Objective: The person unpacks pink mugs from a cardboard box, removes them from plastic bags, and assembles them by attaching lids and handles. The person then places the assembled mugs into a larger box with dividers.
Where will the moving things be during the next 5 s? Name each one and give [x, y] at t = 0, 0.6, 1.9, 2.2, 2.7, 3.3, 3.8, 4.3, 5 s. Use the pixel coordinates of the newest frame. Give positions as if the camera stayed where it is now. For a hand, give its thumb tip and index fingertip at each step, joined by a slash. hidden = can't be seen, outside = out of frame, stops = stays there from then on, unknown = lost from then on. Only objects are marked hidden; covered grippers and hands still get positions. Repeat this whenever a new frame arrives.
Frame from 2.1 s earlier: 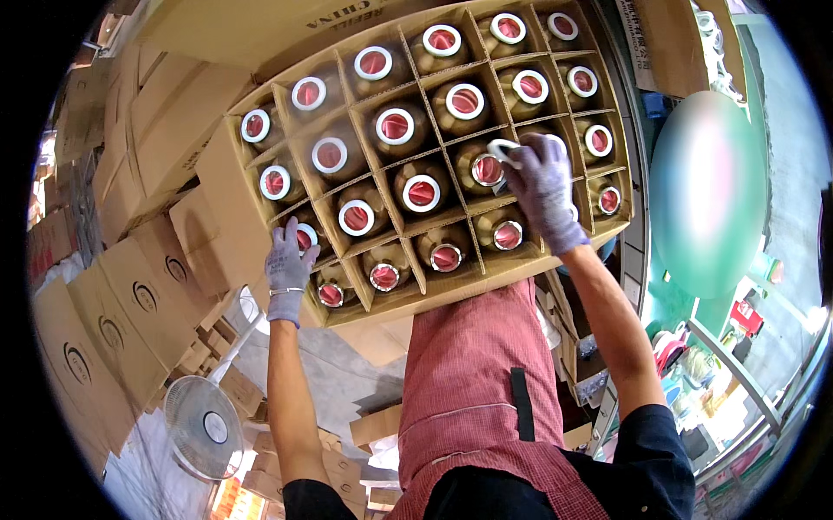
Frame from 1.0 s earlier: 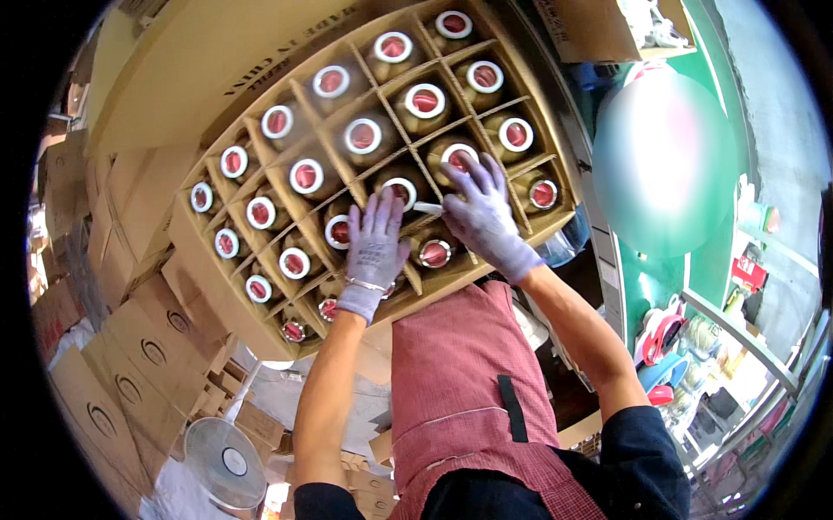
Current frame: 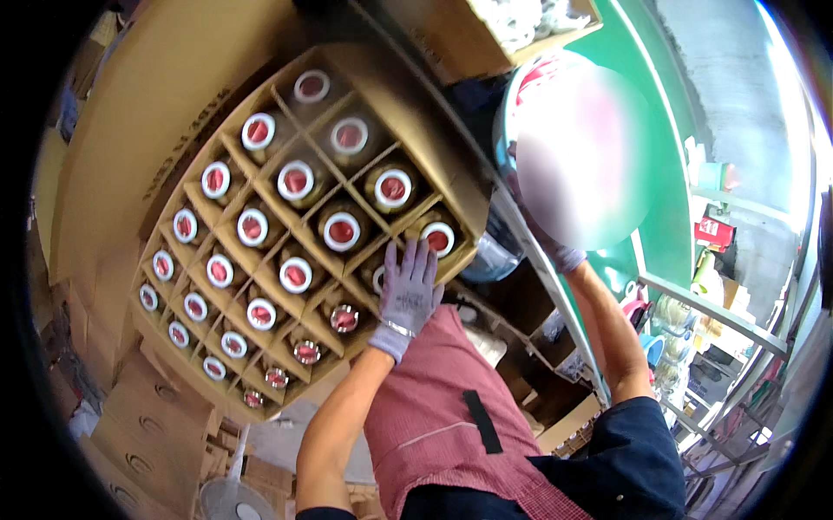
white plastic ring: hidden hidden [337, 361] [326, 362] [240, 394] [260, 390] [253, 398] stops
white plastic ring: hidden hidden [346, 355] [333, 355] [311, 360] [299, 358] [308, 353] hidden hidden
left hand: [440, 286]/[431, 249] [463, 290]/[451, 252] [297, 379]/[287, 370] [308, 385]/[288, 374] [251, 400]/[248, 398] [273, 391]/[246, 384] [332, 376]/[308, 355] [350, 355]/[321, 334] [347, 357]/[316, 338]
right hand: [511, 177]/[515, 152] [515, 12]/outside [350, 357]/[340, 344] [334, 357]/[328, 345] [317, 357]/[319, 341] [309, 345]/[307, 334] [331, 338]/[321, 324] [531, 97]/[528, 77] [538, 17]/[545, 1]

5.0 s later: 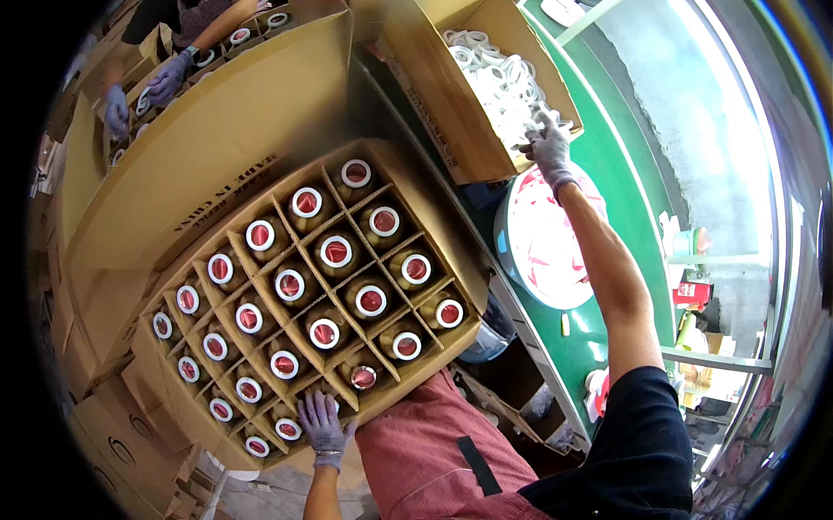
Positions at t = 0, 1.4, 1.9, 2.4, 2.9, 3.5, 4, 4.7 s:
white plastic ring: [538, 127] [369, 360] [371, 351] hidden hidden hidden hidden hidden
left hand: [354, 418]/[326, 397] [338, 471]/[311, 456] [388, 506]/[381, 505] [452, 475]/[456, 466] outside outside outside outside
right hand: [530, 127]/[536, 112] [375, 369]/[359, 360] [381, 362]/[363, 349] [310, 483]/[292, 479] outside outside outside outside

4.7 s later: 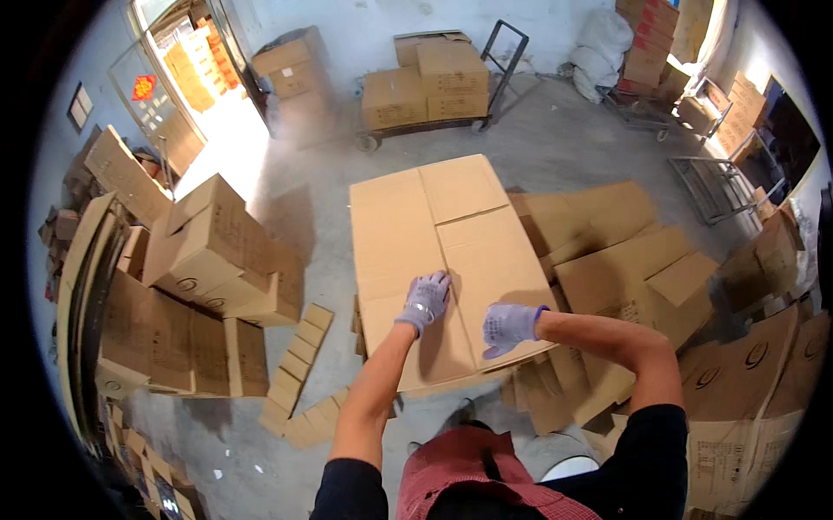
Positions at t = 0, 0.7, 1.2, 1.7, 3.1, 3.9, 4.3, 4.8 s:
cardboard box of bagged pink mugs: [449, 266] [454, 257] [441, 246] [448, 286] [455, 374] [458, 353] [445, 375] [439, 505]
left hand: [448, 293]/[447, 283] [454, 273]/[449, 274] [320, 301]/[302, 276] [368, 349]/[390, 349] [362, 444]/[351, 435] [356, 359]/[360, 343] [388, 356]/[398, 346] [421, 394]/[427, 389]
right hand: [500, 356]/[507, 341] [488, 323]/[507, 315] [592, 254]/[586, 232] [555, 288]/[548, 301] [529, 446]/[541, 440] [547, 313]/[554, 296] [539, 425]/[540, 422] outside

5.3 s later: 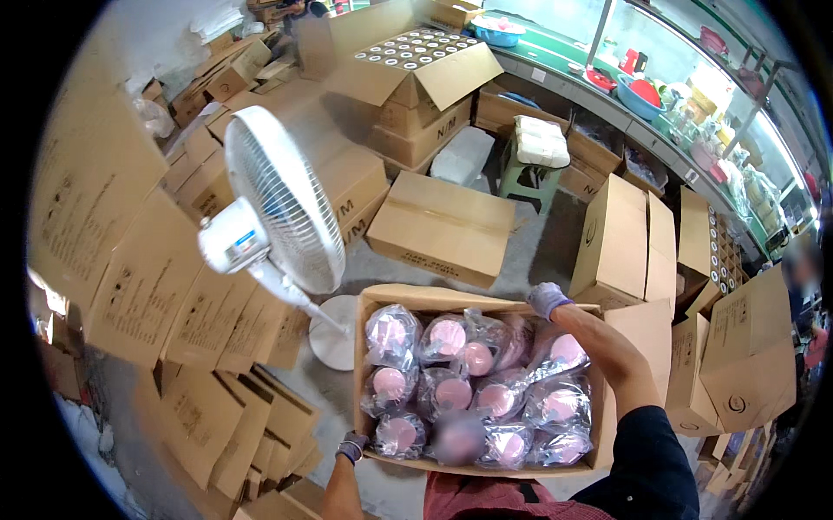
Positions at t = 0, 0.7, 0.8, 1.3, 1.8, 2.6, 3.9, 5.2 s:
cardboard box of bagged pink mugs: [478, 386] [451, 266] [445, 264] [432, 251] [449, 246] [441, 221] [474, 184] [474, 184]
left hand: [367, 437]/[365, 434] [373, 303]/[371, 303] [367, 297]/[363, 296] [359, 286]/[352, 288] [366, 242]/[345, 246] [422, 262]/[417, 254] outside outside
right hand: [535, 304]/[535, 303] [501, 177]/[500, 177] [490, 183]/[489, 170] [529, 249]/[549, 247] [530, 280]/[532, 289] [490, 270]/[488, 274] outside [197, 502]/[200, 501]

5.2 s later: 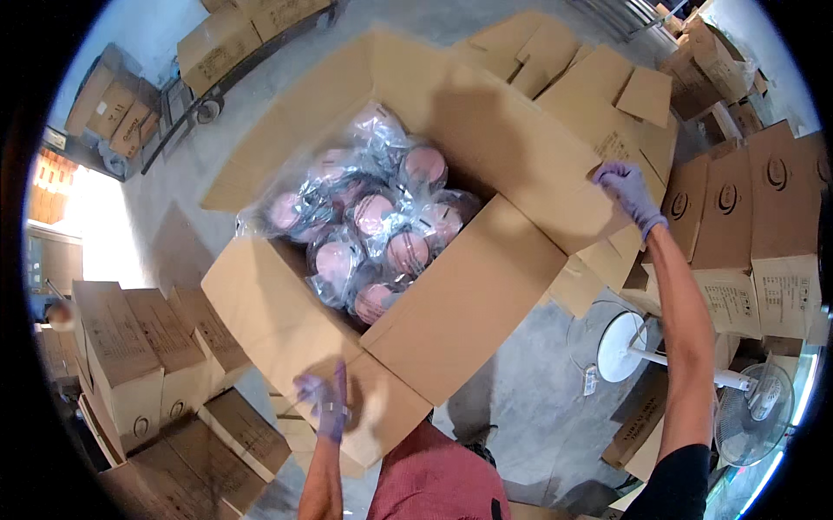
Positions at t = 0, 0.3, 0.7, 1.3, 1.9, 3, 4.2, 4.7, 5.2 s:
cardboard box of bagged pink mugs: [384, 234] [402, 244] [392, 277] [399, 306] [569, 474] [696, 455] stops
left hand: [342, 362]/[304, 370] [358, 305]/[342, 316] [330, 357]/[331, 362] [329, 310]/[320, 303] [534, 420]/[529, 409] [684, 410]/[677, 404] [675, 488]/[687, 478] [674, 497]/[685, 485] [672, 501]/[678, 491]
right hand: [606, 176]/[601, 178] [595, 177]/[604, 158] [526, 267]/[530, 268] [482, 314]/[485, 304] outside [693, 494]/[694, 493] [656, 472]/[649, 470] [654, 454]/[650, 448] [681, 431]/[681, 427]

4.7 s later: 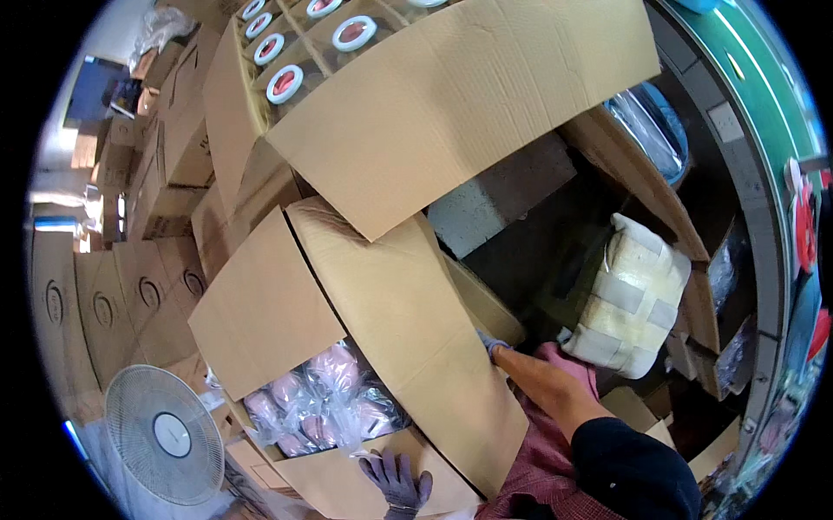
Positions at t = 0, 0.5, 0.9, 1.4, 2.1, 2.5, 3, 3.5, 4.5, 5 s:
cardboard box of bagged pink mugs: [341, 383] [339, 391] [343, 395] [344, 390] [328, 379] [360, 400] [402, 420] [422, 458] [388, 402] [391, 384]
left hand: [427, 478]/[400, 458] [437, 484]/[418, 465] [437, 486]/[418, 468] [436, 477]/[412, 462] [411, 377]/[370, 393] [437, 373]/[406, 392] [509, 366]/[491, 383] [515, 490]/outside [545, 467]/[542, 463] [503, 493]/[507, 484]
right hand: [448, 342]/[453, 327] [437, 254]/[443, 234] [471, 240]/[470, 224] [566, 196]/[551, 184] [441, 107]/[428, 106] [440, 102]/[426, 101] [425, 206]/[413, 205] [325, 282]/[274, 277] [289, 245]/[280, 237] [361, 175]/[356, 161]

